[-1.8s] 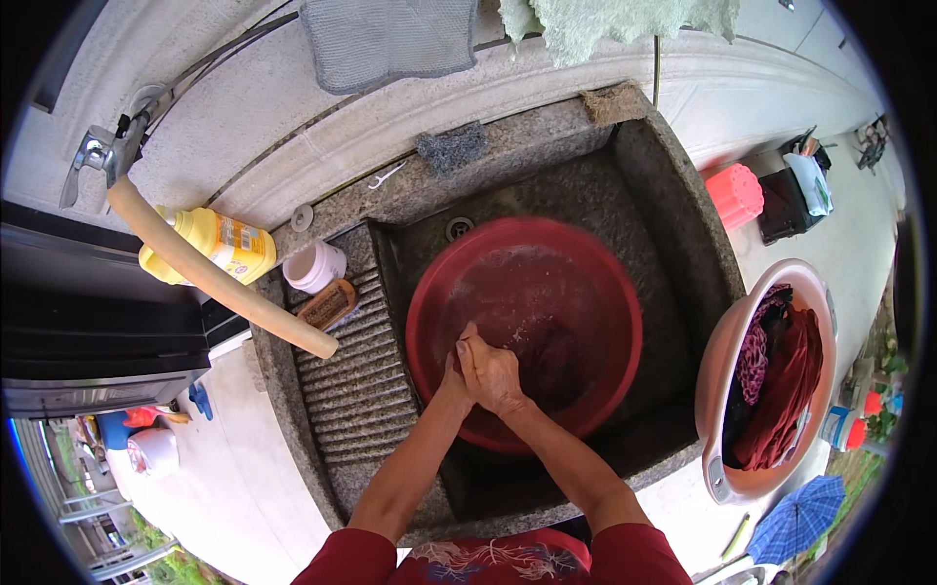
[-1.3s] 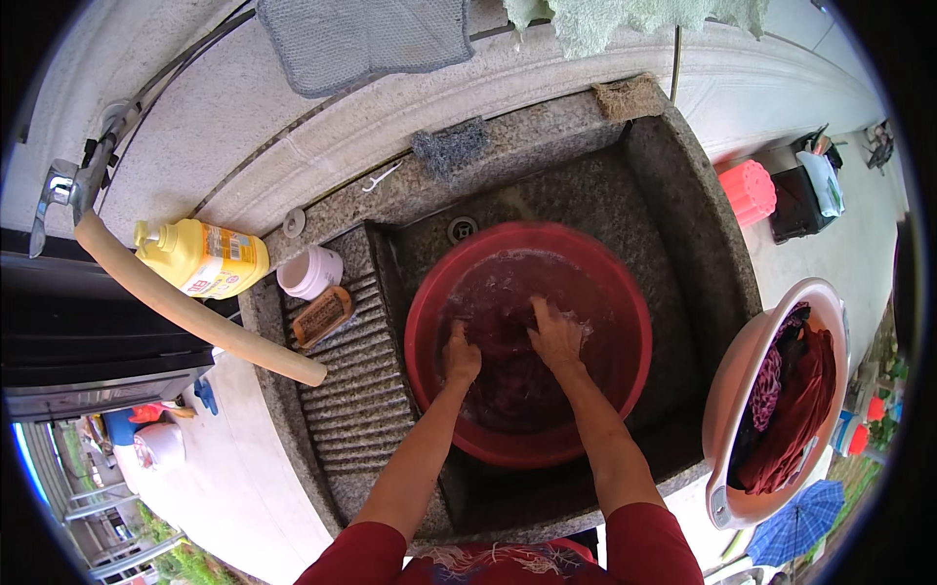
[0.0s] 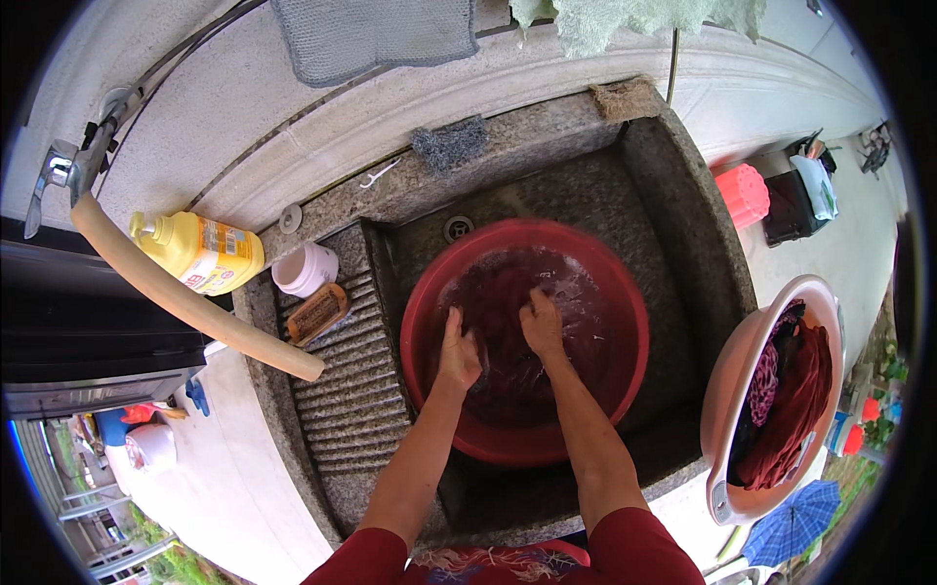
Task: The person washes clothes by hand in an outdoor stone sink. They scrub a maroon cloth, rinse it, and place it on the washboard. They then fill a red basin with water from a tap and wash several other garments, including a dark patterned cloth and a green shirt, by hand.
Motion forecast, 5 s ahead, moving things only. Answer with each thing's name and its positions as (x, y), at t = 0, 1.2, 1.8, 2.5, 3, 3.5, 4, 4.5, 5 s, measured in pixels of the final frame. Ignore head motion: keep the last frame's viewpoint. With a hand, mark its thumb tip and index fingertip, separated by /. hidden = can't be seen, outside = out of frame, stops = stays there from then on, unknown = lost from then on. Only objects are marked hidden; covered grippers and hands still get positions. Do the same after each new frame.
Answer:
maroon cloth: (505, 339) (519, 347) (512, 350) (494, 356) (499, 355) (477, 400) (520, 415) (506, 386) (465, 392)
left hand: (456, 307)/(466, 306) (485, 345)/(473, 331) (499, 338)/(496, 317) (526, 393)/(513, 345) (501, 382)/(490, 349) (439, 373)/(477, 375) (480, 372)/(503, 366) (495, 385)/(505, 364) (480, 389)/(472, 366)
right hand: (524, 305)/(528, 293) (555, 312)/(556, 286) (545, 367)/(538, 289) (519, 438)/(486, 393) (514, 392)/(512, 325) (497, 425)/(454, 405) (545, 445)/(559, 407) (576, 395)/(551, 390) (554, 379)/(543, 370)

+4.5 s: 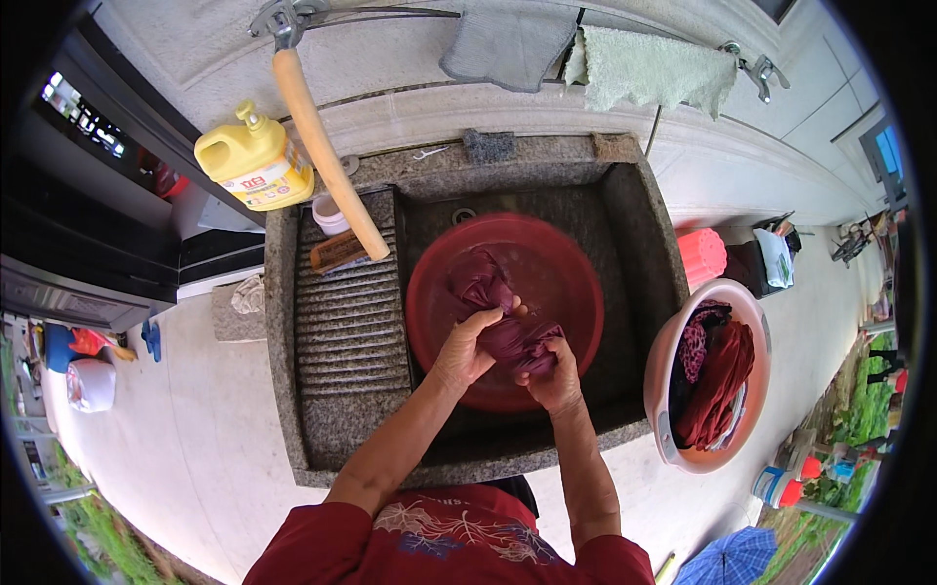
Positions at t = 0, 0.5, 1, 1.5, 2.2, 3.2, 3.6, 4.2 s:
maroon cloth: (502, 319) (476, 311) (475, 322) (520, 405) (508, 322) (522, 386) (520, 351) (459, 379)
left hand: (500, 308)/(507, 298) (489, 308)/(485, 291) (499, 361)/(512, 326) (498, 414)/(514, 399) (514, 341)/(514, 327) (548, 376)/(545, 362) (533, 358)/(516, 320) (456, 326)/(494, 334)
right hand: (552, 340)/(532, 335) (542, 313)/(533, 308) (512, 293)/(503, 299) (469, 338)/(468, 346) (544, 248)/(538, 240) (501, 305)/(512, 321) (507, 321)/(510, 309) (434, 471)/(425, 466)

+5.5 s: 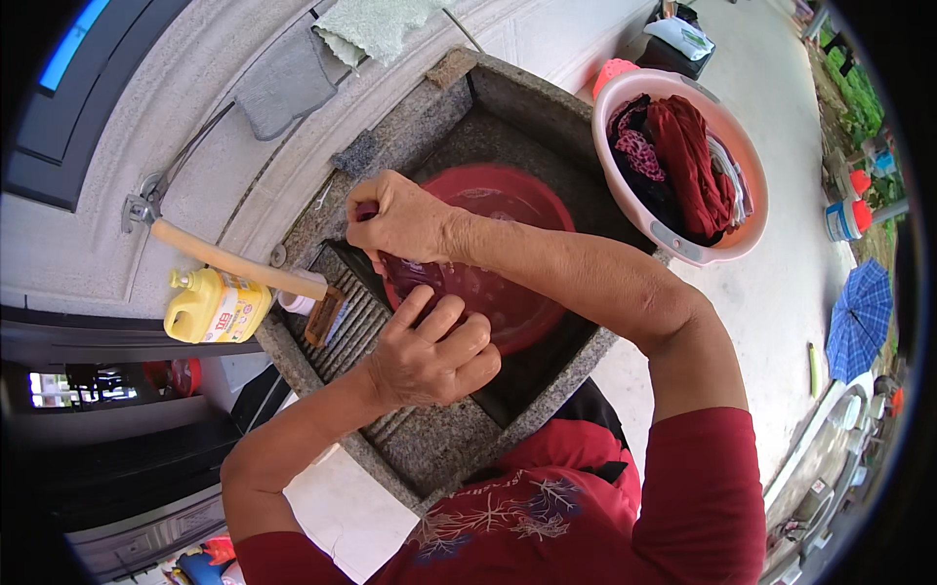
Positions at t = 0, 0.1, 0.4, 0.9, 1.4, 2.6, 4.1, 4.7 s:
maroon cloth: (411, 273) (411, 275) (463, 281) (401, 346) (412, 417) (411, 415) (398, 416) (404, 419)
red plastic basin: (483, 259) (483, 259) (483, 259) (483, 259) (480, 260) (454, 227) (452, 206) (434, 238)
left hand: (485, 350)/(471, 351) (485, 348)/(474, 350) (526, 325)/(517, 318) (385, 362)/(359, 359) (441, 438)/(400, 418) (428, 404)/(398, 385) (414, 393)/(381, 382) (277, 301)/(260, 293)
right hand: (356, 240)/(363, 241) (362, 244)/(370, 245) (421, 251)/(430, 249) (423, 273)/(425, 272) (508, 355)/(495, 340) (466, 237)/(460, 230) (464, 158)/(486, 171) (467, 197)/(478, 209)

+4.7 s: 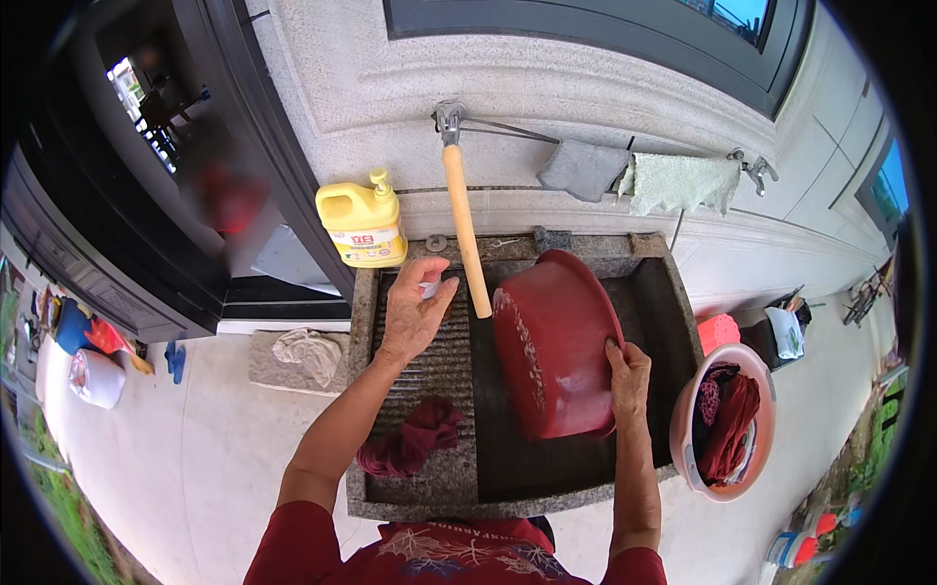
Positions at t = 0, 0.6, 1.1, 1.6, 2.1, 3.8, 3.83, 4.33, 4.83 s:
red plastic basin: (559, 345) (548, 362) (566, 353) (566, 372) (585, 364) (555, 382) (555, 382) (554, 372) (551, 381)
left hand: (452, 286)/(443, 268) (441, 362)/(438, 355) (434, 383)/(431, 375) (449, 395)/(448, 388) (445, 406)/(443, 401) (451, 438)/(450, 425) (451, 438)/(450, 425) (450, 439)/(449, 425) (478, 461)/(479, 435)
right hand: (611, 343)/(607, 355) (535, 438)/(540, 428) (550, 434)/(541, 418) (558, 444)/(560, 436) (566, 430)/(568, 426) (470, 118)/(450, 99) (470, 118)/(452, 97) (521, 455)/(524, 434) (530, 461)/(526, 451)

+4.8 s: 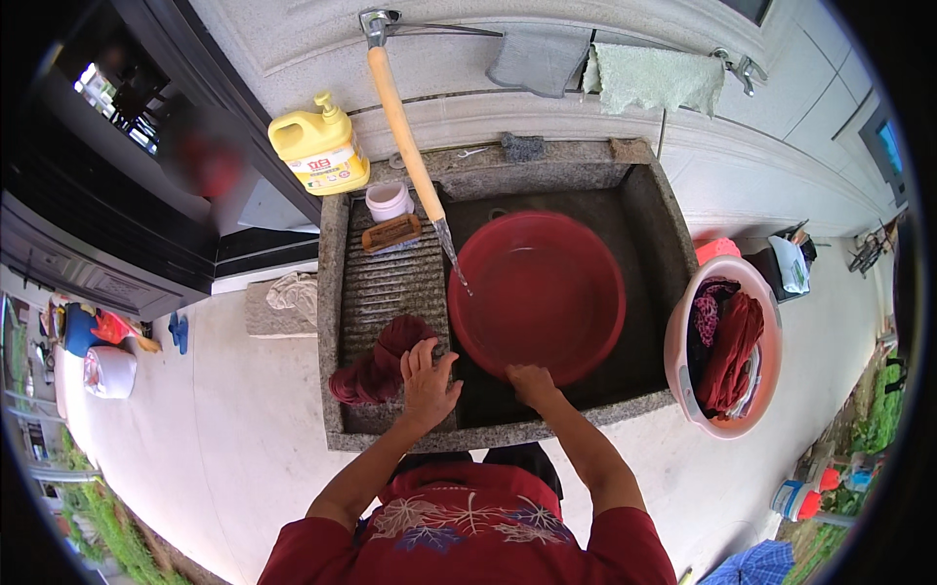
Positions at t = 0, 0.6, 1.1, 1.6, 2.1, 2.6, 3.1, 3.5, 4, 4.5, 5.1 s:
left hand: (458, 385)/(455, 356) (468, 406)/(460, 378) stops
right hand: (519, 385)/(514, 375) (508, 385)/(503, 371) (511, 384)/(505, 371) (508, 384)/(503, 371) (510, 382)/(504, 370) (509, 382)/(506, 372) (513, 379)/(506, 367) (481, 297)/(495, 246) (426, 198)/(439, 158) (453, 177)/(451, 147) (453, 173)/(452, 156)

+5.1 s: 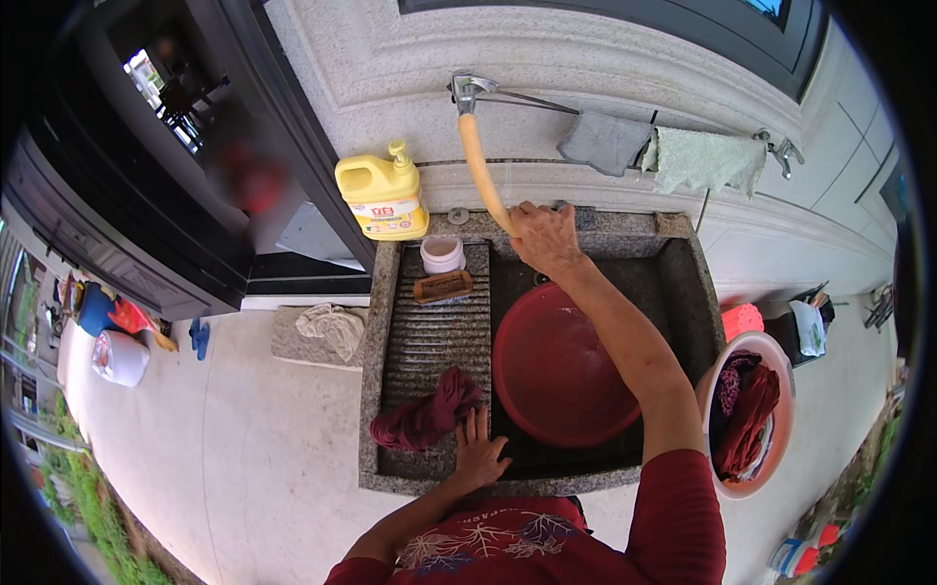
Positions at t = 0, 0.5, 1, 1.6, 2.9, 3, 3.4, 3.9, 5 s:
tan rubber hose: (488, 193) (480, 191) (473, 188) (469, 186) (467, 188) stops
left hand: (507, 462)/(504, 439) (483, 264)/(499, 227) (493, 230)/(489, 217) (491, 239)/(483, 231) (499, 245)/(487, 243) (499, 244)/(487, 243) (494, 245)/(533, 215) (473, 278)/(461, 230) (457, 417)/(456, 390)
right hand: (517, 241)/(519, 224) (507, 239)/(515, 230) (508, 262)/(516, 251) (499, 253)/(510, 251) (507, 262)/(515, 259) (508, 261)/(516, 258) (502, 269)/(508, 255) (509, 280)/(522, 254) (556, 449)/(561, 437)

